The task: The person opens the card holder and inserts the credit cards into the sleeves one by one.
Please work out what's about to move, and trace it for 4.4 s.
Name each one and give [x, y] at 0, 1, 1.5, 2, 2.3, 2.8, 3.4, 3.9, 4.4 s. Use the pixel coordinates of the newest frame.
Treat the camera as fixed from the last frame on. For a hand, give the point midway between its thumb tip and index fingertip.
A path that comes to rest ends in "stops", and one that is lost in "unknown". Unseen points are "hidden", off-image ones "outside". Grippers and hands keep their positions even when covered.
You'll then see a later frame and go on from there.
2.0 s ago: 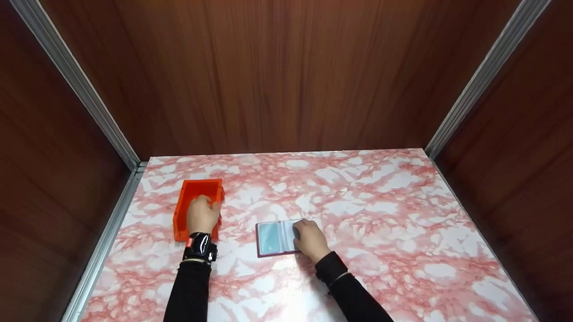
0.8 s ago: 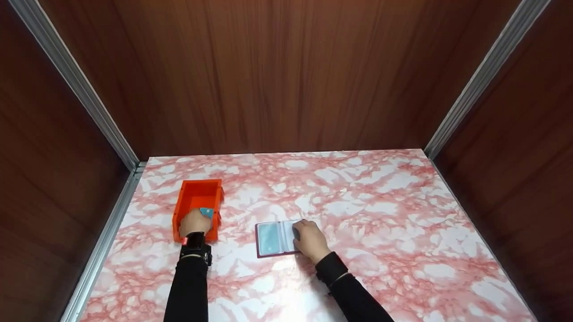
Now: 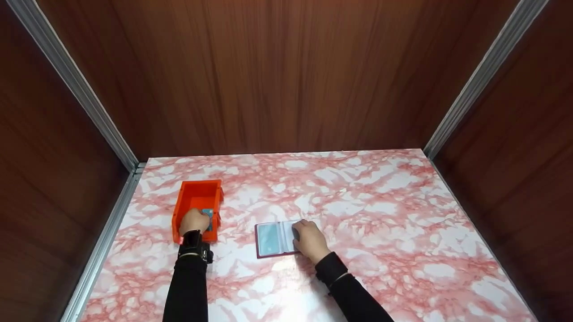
teal credit card: [208, 217] [208, 217] [208, 217] [210, 218] [209, 217] [211, 213] [206, 205] [204, 192] [215, 190]
left hand: [209, 216] [210, 214] [209, 215] [209, 214] [209, 214] [211, 212] [203, 201] [201, 187] [211, 185]

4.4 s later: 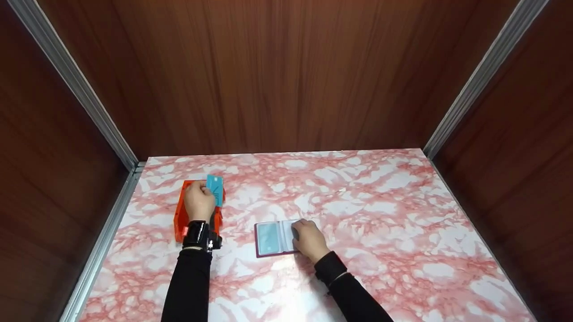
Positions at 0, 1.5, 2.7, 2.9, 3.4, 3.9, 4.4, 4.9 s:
teal credit card: [215, 190] [259, 207] [282, 218] [283, 219] [284, 219] [286, 224] [287, 229] [286, 234]
left hand: [210, 185] [255, 202] [278, 212] [280, 213] [275, 212] [264, 219] [262, 227] [262, 233]
right hand: [298, 230] [296, 213] [295, 207] [294, 208] [295, 209] [296, 214] [296, 219] [296, 223]

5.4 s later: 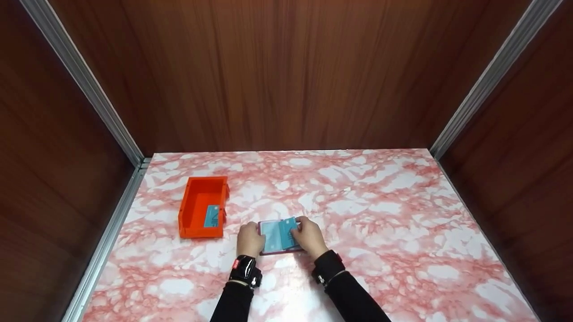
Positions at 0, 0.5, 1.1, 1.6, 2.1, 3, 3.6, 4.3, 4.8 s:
teal credit card: [288, 233] [287, 233] [284, 234] [279, 236] [273, 237] stops
right hand: [298, 223] [298, 223] [295, 225] [290, 226] [286, 228] [291, 224] [301, 217] [304, 219] [304, 222]

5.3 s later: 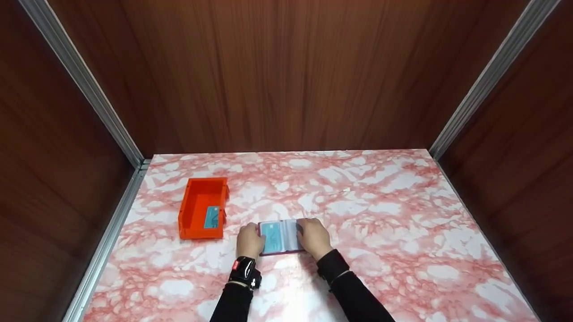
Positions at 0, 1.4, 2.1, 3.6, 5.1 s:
left hand: [266, 230] [265, 231] [266, 231] [256, 215] [212, 203]
right hand: [302, 224] [289, 226] [286, 230] stops

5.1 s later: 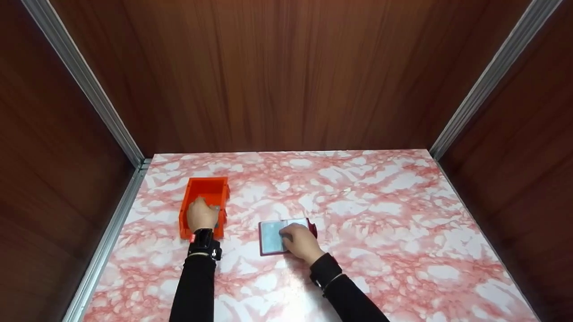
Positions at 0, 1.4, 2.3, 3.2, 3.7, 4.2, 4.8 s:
teal credit card: [215, 213] [215, 215] [214, 214] [215, 212] [215, 210] [213, 207] [209, 197]
left hand: [213, 202] [217, 214] [216, 213] [218, 212] [218, 209] [216, 206] [207, 192]

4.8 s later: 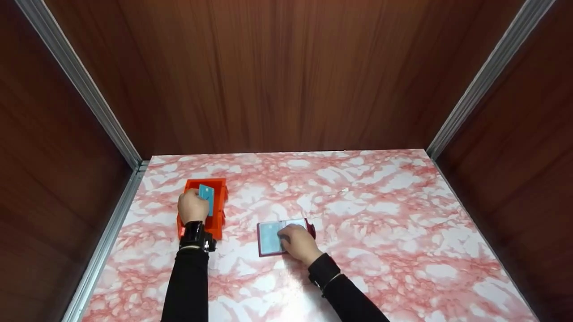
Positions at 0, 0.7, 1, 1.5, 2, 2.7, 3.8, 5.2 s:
teal credit card: [207, 199] [217, 188] [227, 187] [245, 197] [261, 205] [281, 216] [290, 217] [289, 233]
left hand: [205, 193] [213, 181] [223, 180] [241, 188] [257, 196] [278, 208] [273, 211] [265, 230]
right hand: [285, 234] [286, 232] [288, 229] [295, 217] [295, 210] [295, 208] [300, 208] [299, 223]

